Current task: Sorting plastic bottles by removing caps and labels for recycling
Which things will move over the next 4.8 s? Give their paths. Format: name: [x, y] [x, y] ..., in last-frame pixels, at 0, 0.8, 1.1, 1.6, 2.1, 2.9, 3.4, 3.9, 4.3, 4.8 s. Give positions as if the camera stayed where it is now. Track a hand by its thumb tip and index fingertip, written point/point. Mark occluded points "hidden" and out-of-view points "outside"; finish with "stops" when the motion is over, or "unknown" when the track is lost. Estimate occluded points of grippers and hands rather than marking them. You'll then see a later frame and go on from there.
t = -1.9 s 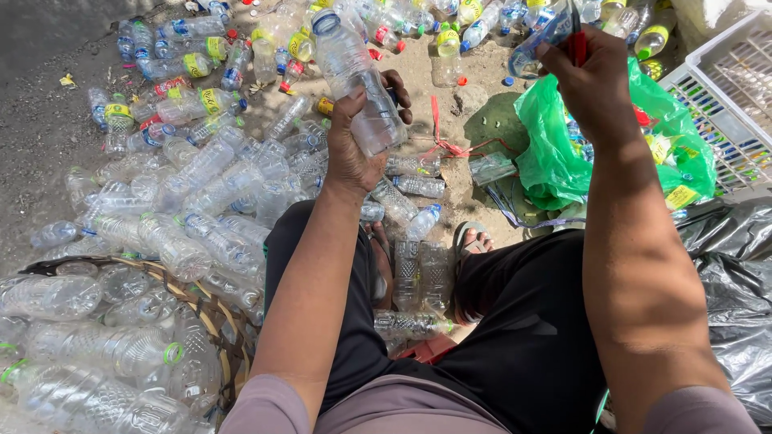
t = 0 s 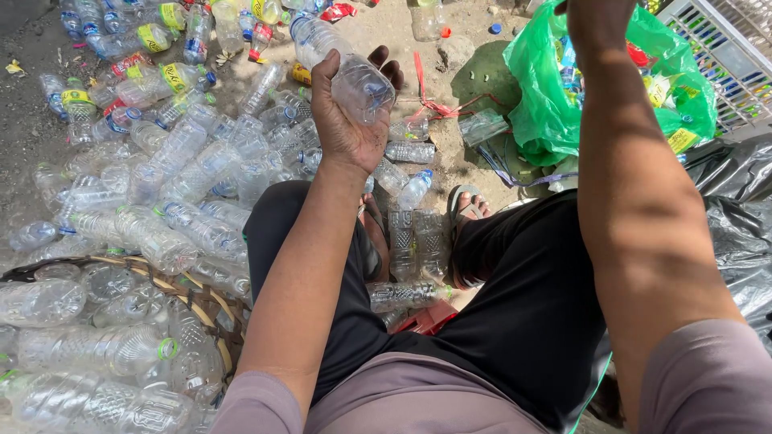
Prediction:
red utility knife: hidden [623, 18] [459, 51] [463, 67] [645, 55] [601, 35] [493, 65] [483, 65] [478, 65] [433, 193]
clear bottle with blue neck ring: [343, 69] [364, 73] [368, 65] [393, 72] [386, 92] [435, 94] [345, 45] [74, 192] [58, 203] hidden
left hand: [329, 60]/[353, 49] [350, 56]/[390, 42] [351, 52]/[392, 38] [373, 57]/[412, 56] [385, 85]/[400, 74] [462, 105]/[447, 99] [350, 46]/[341, 32] [43, 185]/[102, 175] [71, 177]/[53, 193] [364, 101]/[325, 43]

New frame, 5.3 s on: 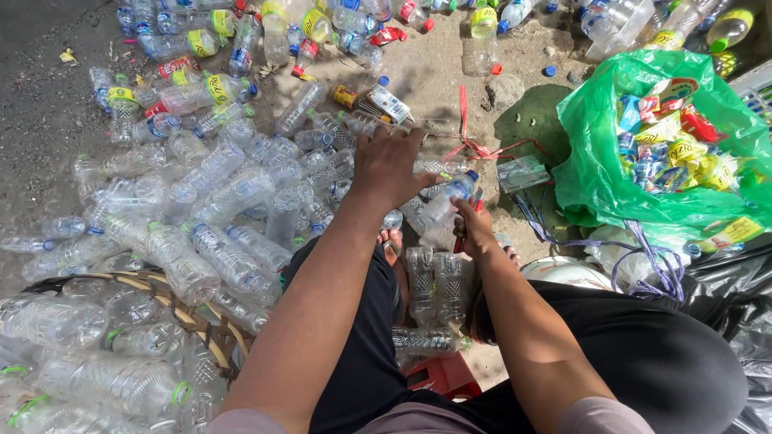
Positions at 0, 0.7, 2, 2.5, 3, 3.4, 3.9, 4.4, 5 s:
red utility knife: [466, 224] [610, 94] [648, 138] [627, 143] [557, 151] [528, 153] [559, 120] [489, 89] [555, 72]
small clear Aqua bottle: [444, 201] [505, 129] [517, 155] [499, 107] [402, 91] [442, 92] [467, 87] [477, 71] [501, 69]
blue bottle cap: [470, 177] [559, 85] [589, 118] [602, 100] [541, 138] hidden hidden hidden hidden
blue Aqua label: [460, 188] [517, 120] [529, 149] [501, 93] [388, 55] [428, 73] [447, 74] hidden hidden
left hand: [438, 179]/[417, 141] [483, 174]/[478, 115] [501, 187]/[486, 156] [482, 142]/[489, 131] [394, 106]/[409, 83] [447, 137]/[447, 97] [366, 102]/[329, 79] [330, 106]/[303, 84] [330, 106]/[306, 84]
right hand: [451, 201]/[460, 207] [556, 98]/[567, 75] [593, 139]/[592, 110] [644, 91]/[604, 93] [547, 111]/[527, 107] [478, 159]/[484, 110] [506, 122]/[521, 109] [493, 95]/[490, 61] [524, 80]/[560, 61]

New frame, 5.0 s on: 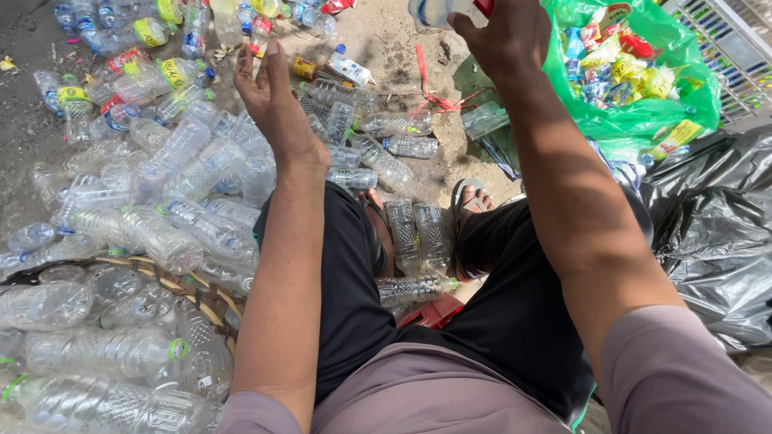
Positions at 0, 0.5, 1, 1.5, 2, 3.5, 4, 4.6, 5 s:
red utility knife: [485, 6] [526, 17] [467, 61] [430, 58] [433, 58] outside [470, 68] [516, 51] [503, 76]
small clear Aqua bottle: [434, 10] [453, 34] [374, 39] [378, 46] [380, 36] [401, 53] [407, 52] [423, 62] [417, 62]
blue Aqua label: hidden [435, 32] [358, 26] [375, 14] [374, 11] [404, 31] [409, 28] [426, 42] [419, 37]
left hand: [271, 55]/[248, 44] [387, 64]/[345, 28] [374, 44]/[366, 34] [347, 38]/[368, 35] [336, 39]/[374, 15] [354, 42]/[420, 63] [359, 44]/[422, 52] [380, 53]/[431, 56] [378, 58]/[419, 41]
right hand: [458, 19]/outside [486, 26]/[499, 42] [430, 62]/[425, 67] [428, 61]/[434, 59] [426, 63]/[431, 57] outside [449, 78]/[467, 61] [436, 80]/[471, 19] [454, 47]/[459, 46]

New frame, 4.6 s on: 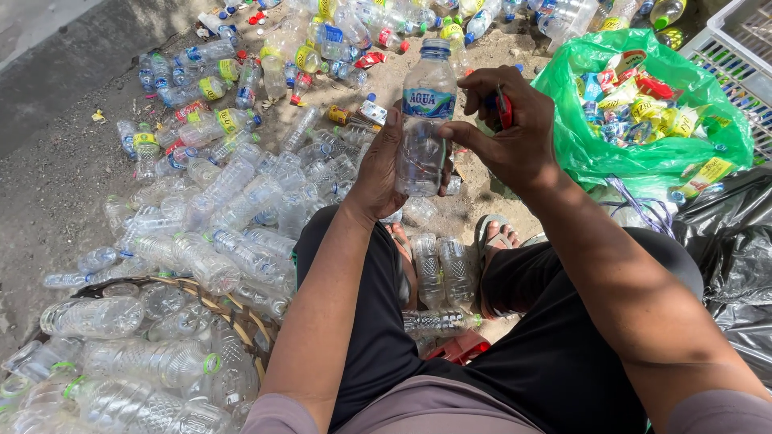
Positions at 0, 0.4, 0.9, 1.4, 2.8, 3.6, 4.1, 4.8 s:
red utility knife: [503, 110] [492, 130] [545, 75] [616, 44] [688, 142] outside [598, 62] [445, 119]
small clear Aqua bottle: [426, 119] [423, 118] [446, 155] [438, 136] [400, 135] [384, 136] [408, 135] [405, 148]
blue Aqua label strip: hidden hidden [459, 144] [522, 59] hidden hidden hidden hidden
blue Aqua label: [428, 104] [425, 99] [452, 145] [445, 125] [403, 125] [386, 127] [413, 125] [428, 141]
left hand: [389, 114]/[434, 114] [390, 117]/[426, 102] [408, 151]/[458, 123] [426, 133]/[444, 131] [383, 137]/[383, 109] [371, 139]/[367, 111] [397, 140]/[389, 114] [430, 154]/[391, 118]
right hand: [437, 133]/[463, 86] [449, 108]/[453, 107] [501, 67]/[504, 71] [571, 51]/[572, 60] [696, 130]/[690, 123] outside [563, 81]/[567, 59] [429, 139]/[415, 102]

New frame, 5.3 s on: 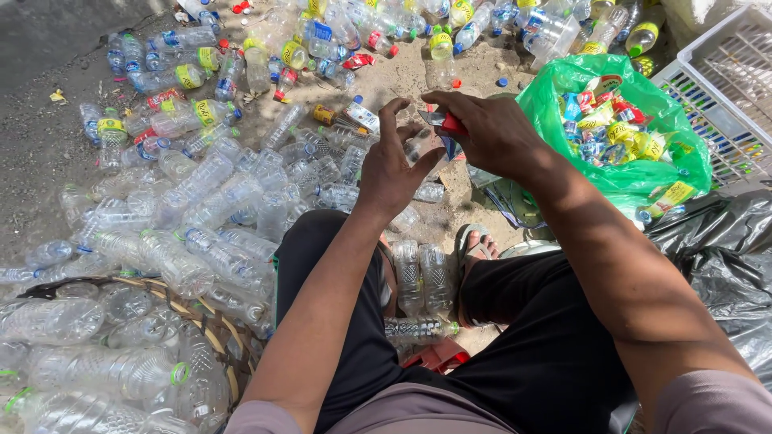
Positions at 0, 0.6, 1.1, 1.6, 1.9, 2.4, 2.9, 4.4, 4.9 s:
red utility knife: [448, 122] [446, 121] [488, 99] [533, 61] [493, 89] [524, 83] [663, 136] hidden [514, 119]
small clear Aqua bottle: [422, 142] [422, 141] [417, 119] [406, 110] [419, 118] [405, 113] [391, 121] [47, 237] [37, 206]
blue Aqua label: [449, 143] [448, 139] [452, 124] [456, 93] [448, 114] [500, 94] [636, 132] hidden hidden
left hand: [442, 150]/[406, 103] [444, 149]/[401, 98] [402, 119]/[384, 102] [399, 131]/[399, 99] [418, 139]/[404, 99] [385, 125]/[388, 105] [368, 135]/[374, 121] [73, 235]/[54, 226] [154, 205]/[120, 184]
right hand: [446, 129]/[431, 99] [445, 126]/[429, 100] [469, 116]/[457, 97] [493, 85]/[493, 58] [455, 125]/[455, 106] [504, 106]/[508, 104] [644, 129]/[642, 136] unknown

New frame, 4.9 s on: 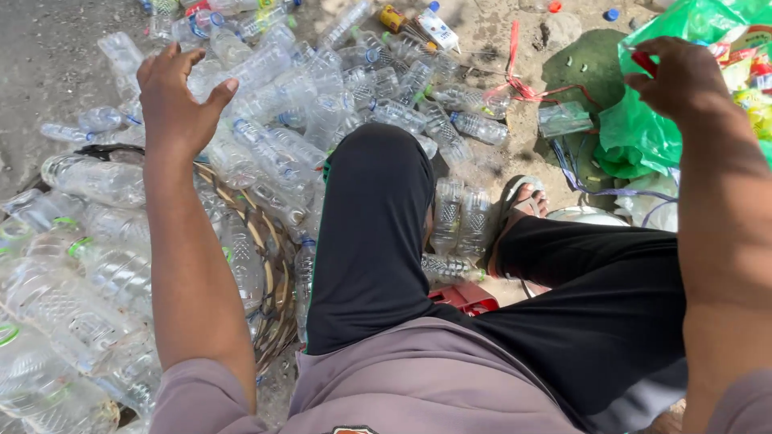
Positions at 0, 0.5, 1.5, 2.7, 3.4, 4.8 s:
red utility knife: [643, 60] [503, 199] [484, 150] [536, 71] outside outside
clear ribbed bottle: [480, 127] [480, 127] [471, 141] [487, 150] stops
clear bottle with green neck ring: [472, 100] [472, 100] [472, 100] [473, 41] [505, 50] [492, 98]
green bottle cap: [429, 90] hidden hidden outside [585, 3] outside
left hand: [232, 88]/[202, 57] [461, 84]/[467, 9] [478, 58]/outside [491, 35]/outside [511, 95]/[502, 12] [505, 140]/[516, 62]
right hand: [635, 82]/[639, 52] [487, 207]/[504, 204] [467, 161]/[486, 146] [500, 108]/[510, 79] outside outside

